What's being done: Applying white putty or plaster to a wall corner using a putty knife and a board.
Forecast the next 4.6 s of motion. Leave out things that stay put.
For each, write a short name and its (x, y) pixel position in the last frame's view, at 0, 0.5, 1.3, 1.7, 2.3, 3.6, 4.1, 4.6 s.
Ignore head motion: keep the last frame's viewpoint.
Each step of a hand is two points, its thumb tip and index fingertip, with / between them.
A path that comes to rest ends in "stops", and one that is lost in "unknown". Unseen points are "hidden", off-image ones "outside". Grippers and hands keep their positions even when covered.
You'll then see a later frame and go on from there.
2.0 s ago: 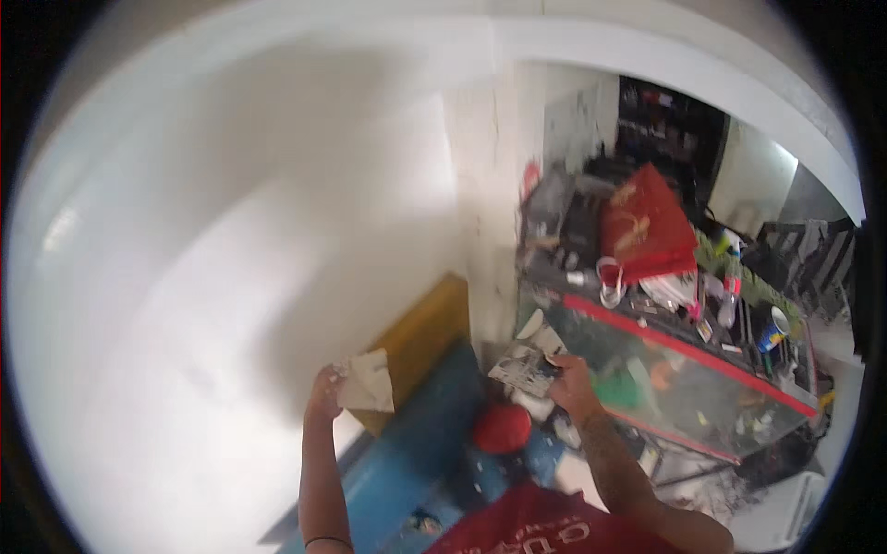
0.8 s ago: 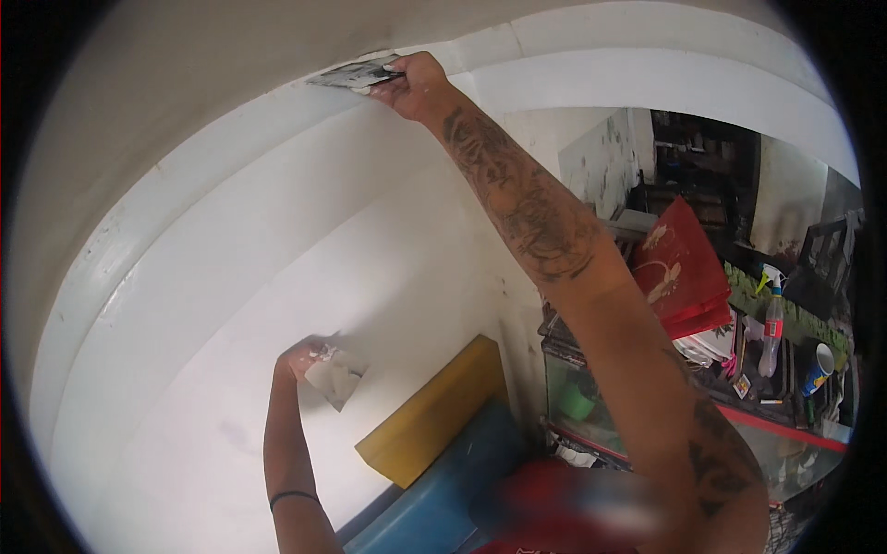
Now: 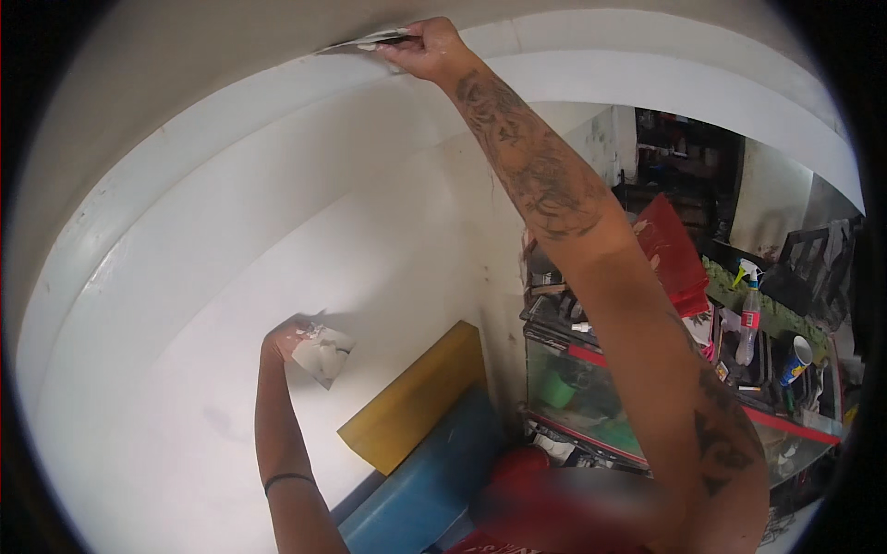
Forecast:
wide dark-stained metal putty scraper: (369, 42) (458, 7) (408, 43) (411, 45) (431, 25) (387, 49) (359, 74) outside
square putty-covered plate: (324, 355) (343, 347) (334, 359) (340, 358) (327, 361) (339, 359) (308, 384) (341, 351)
left hand: (318, 343)/(325, 333) (334, 329)/(340, 323) (322, 342)/(331, 335) (326, 351)/(335, 345) (312, 349)/(321, 343) (329, 337)/(335, 335) (294, 374)/(301, 367) (331, 337)/(338, 334)
right hand: (410, 24)/(395, 33) (507, 2)/(501, 5) (446, 37)/(428, 35) (448, 33)/(431, 30) (471, 23)/(454, 23) (424, 34)/(407, 30) (400, 47)/(374, 58) (502, 15)/(505, 17)

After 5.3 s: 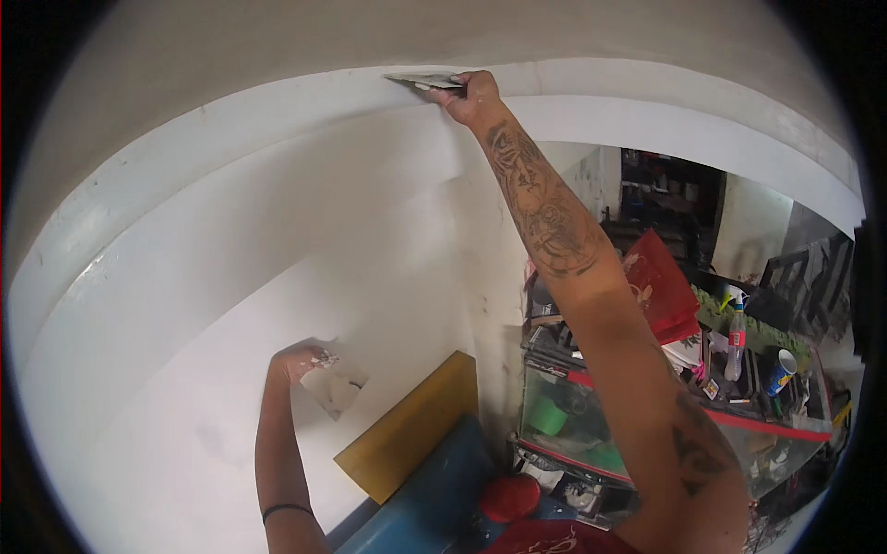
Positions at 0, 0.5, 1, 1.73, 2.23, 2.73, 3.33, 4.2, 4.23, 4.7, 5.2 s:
wide dark-stained metal putty scraper: (427, 80) (431, 68) (458, 60) (689, 160) (581, 403) (543, 430) (496, 453) (475, 478) (475, 479) (488, 489) (540, 479)
square putty-covered plate: (335, 386) (338, 383) (334, 385) (334, 380) (455, 439) (473, 450) (452, 468) (435, 478) (434, 479) (432, 469) (393, 444)
left hand: (321, 370)/(332, 364) (321, 365)/(333, 361) (321, 366)/(331, 362) (319, 377)/(330, 364) (416, 439)/(429, 426) (441, 454)/(445, 441) (420, 473)/(424, 462) (425, 481)/(429, 477) (423, 481)/(429, 477) (411, 478)/(415, 472) (357, 440)/(359, 426)
right hand: (463, 75)/(450, 73) (466, 59)/(450, 57) (491, 59)/(474, 58) (690, 183)/(689, 177) (585, 433)/(589, 414) (544, 443)/(548, 429) (504, 474)/(484, 459) (489, 497)/(474, 485) (488, 498)/(474, 487) (507, 496)/(493, 486) (546, 488)/(540, 473)

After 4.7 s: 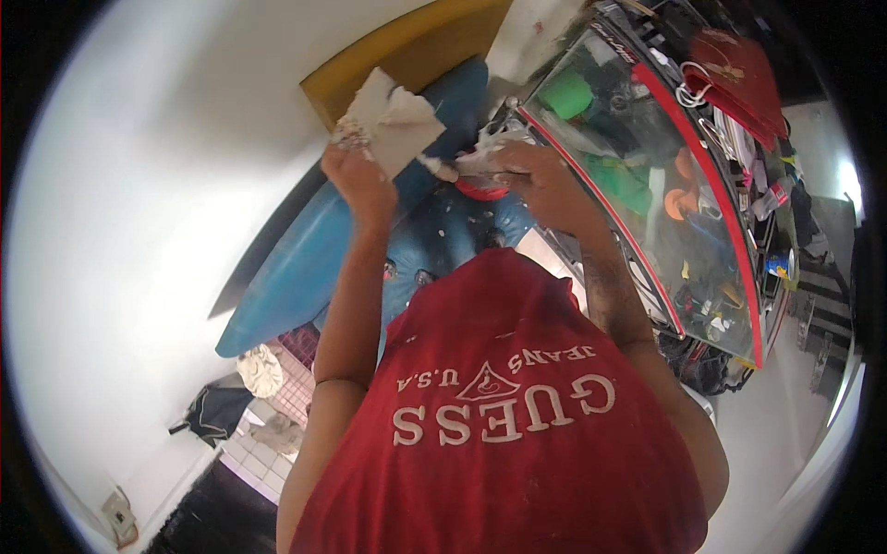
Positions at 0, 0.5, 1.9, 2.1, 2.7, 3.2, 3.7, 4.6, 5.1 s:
wide dark-stained metal putty scraper: (475, 163) (529, 170) (504, 83) outside hidden hidden hidden hidden hidden
square putty-covered plate: (391, 123) (335, 91) (214, 36) (225, 31) (214, 63) (198, 127) (204, 210) (230, 208) (262, 235)
left hand: (358, 136)/(364, 128) (281, 92)/(286, 72) (225, 3)/(244, 5) outside/(250, 4) (205, 36)/(219, 26) (186, 102)/(211, 81) (188, 193)/(206, 169) (224, 190)/(230, 170) (249, 214)/(260, 202)
right hand: (501, 181)/(484, 161) (533, 185)/(530, 162) (524, 96)/(515, 72) outside unknown

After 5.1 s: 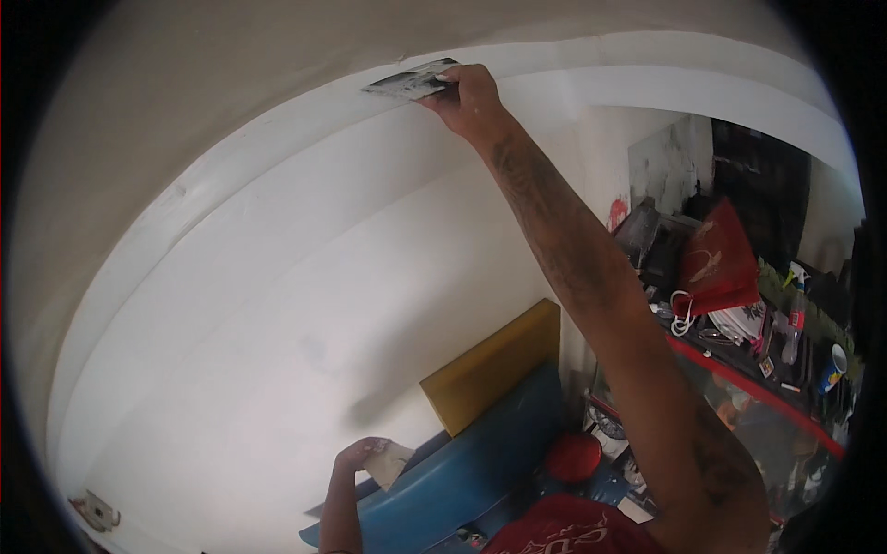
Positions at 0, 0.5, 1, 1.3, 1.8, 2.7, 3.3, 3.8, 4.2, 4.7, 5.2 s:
wide dark-stained metal putty scraper: (413, 80) (410, 65) (394, 66) (405, 59) (445, 24) (423, 81) (395, 65) (466, 26) (489, 88) (371, 82) (383, 67)
square putty-covered plate: (387, 463) (379, 486) (377, 498) (370, 499) (384, 492) (425, 489) (406, 515) (406, 504) (423, 500) (419, 510) (419, 515)
left hand: (383, 446)/(392, 443) (367, 477)/(380, 469) (369, 485)/(377, 481) (365, 486)/(374, 482) (375, 482)/(381, 476) (415, 472)/(421, 473) (396, 502)/(403, 500) (393, 495)/(398, 492) (415, 490)/(423, 487) (412, 498)/(419, 498) (413, 509)/(419, 504)
right hand: (448, 67)/(437, 65) (426, 62)/(427, 58) (429, 50)/(422, 53) (419, 58)/(432, 55) (452, 29)/(492, 25) (450, 78)/(438, 78) (410, 59)/(409, 56) (477, 38)/(480, 37) (527, 87)/(500, 76) (395, 70)/(384, 68) (387, 62)/(392, 60)

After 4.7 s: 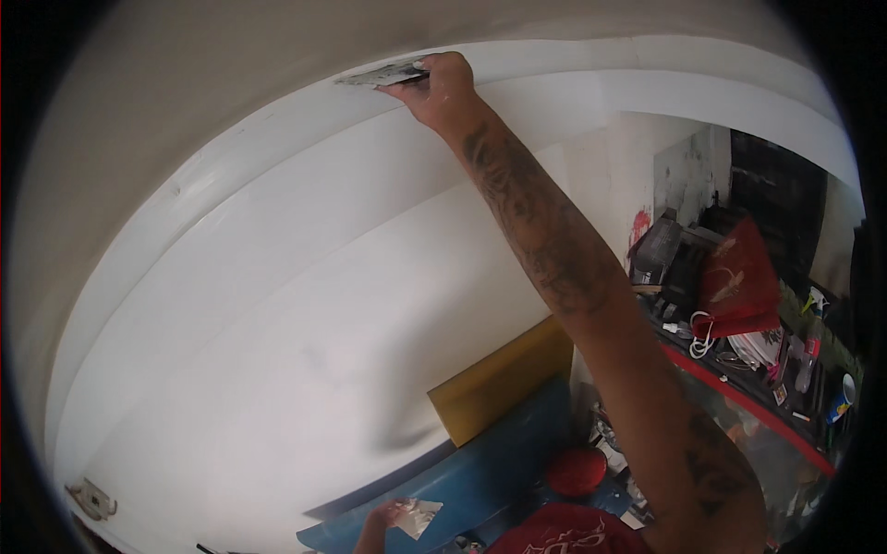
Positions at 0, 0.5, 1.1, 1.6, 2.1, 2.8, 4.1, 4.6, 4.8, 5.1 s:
wide dark-stained metal putty scraper: (387, 73) (400, 57) (495, 8) (671, 332) (641, 395) (610, 417) (584, 444) (626, 433) (620, 416) (637, 417)
square putty-covered plate: (417, 517) (417, 521) (406, 515) (460, 473) (558, 408) (567, 425) (557, 428) (541, 448) (532, 445) (543, 451)
left hand: (411, 505)/(417, 504) (411, 516)/(418, 511) (398, 499)/(407, 502) (444, 473)/(446, 455) (541, 417)/(540, 402) (546, 420)/(548, 410) (536, 424)/(544, 419) (518, 445)/(526, 442) (508, 453)/(506, 447) (532, 472)/(524, 447)
right hand: (414, 62)/(401, 58) (406, 52)/(411, 51) outside (697, 361)/(698, 322) (638, 411)/(644, 399) (611, 443)/(601, 425) (599, 461)/(589, 454) (635, 434)/(637, 412) (625, 424)/(633, 404) (645, 419)/(646, 403)

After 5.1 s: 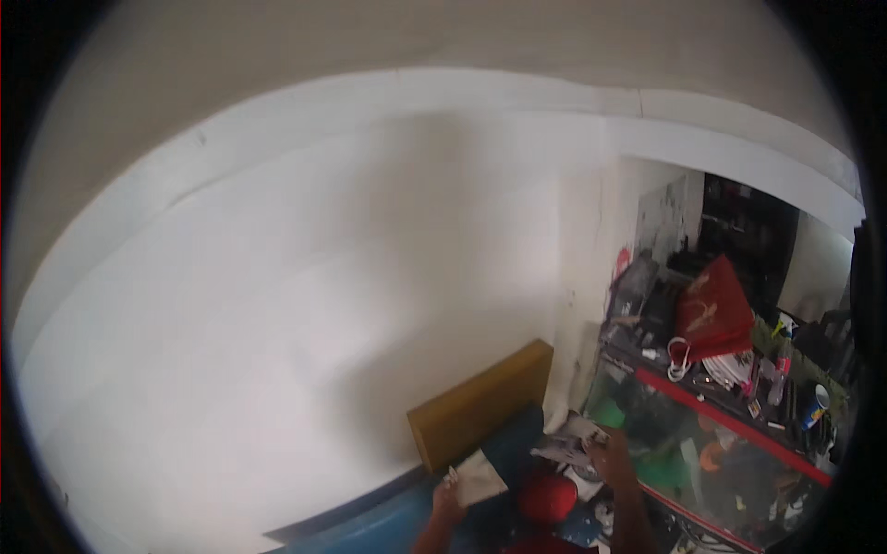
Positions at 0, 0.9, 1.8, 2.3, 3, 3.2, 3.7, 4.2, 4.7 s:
wide dark-stained metal putty scraper: (572, 442) (486, 292) (364, 100) (365, 97) (372, 85) (382, 74) (420, 138) (401, 96) (393, 92)
square putty-covered plate: (477, 479) (457, 485) (425, 495) (434, 497) (429, 516) (431, 515) (444, 509) (443, 512) (437, 514)
left hand: (465, 499)/(456, 474) (452, 504)/(441, 484) (428, 511)/(412, 494) (439, 514)/(421, 498) (435, 527)/(422, 517) (435, 529)/(420, 518) (444, 528)/(425, 509) (447, 525)/(430, 513) (439, 531)/(421, 515)
right hand: (581, 444)/(581, 427) (516, 307)/(513, 286) (391, 97)/(385, 98) (391, 92)/(381, 93) (408, 75)/(394, 78) (418, 64)/(402, 68) (485, 141)/(457, 122) (432, 94)/(422, 92) (426, 90)/(413, 89)

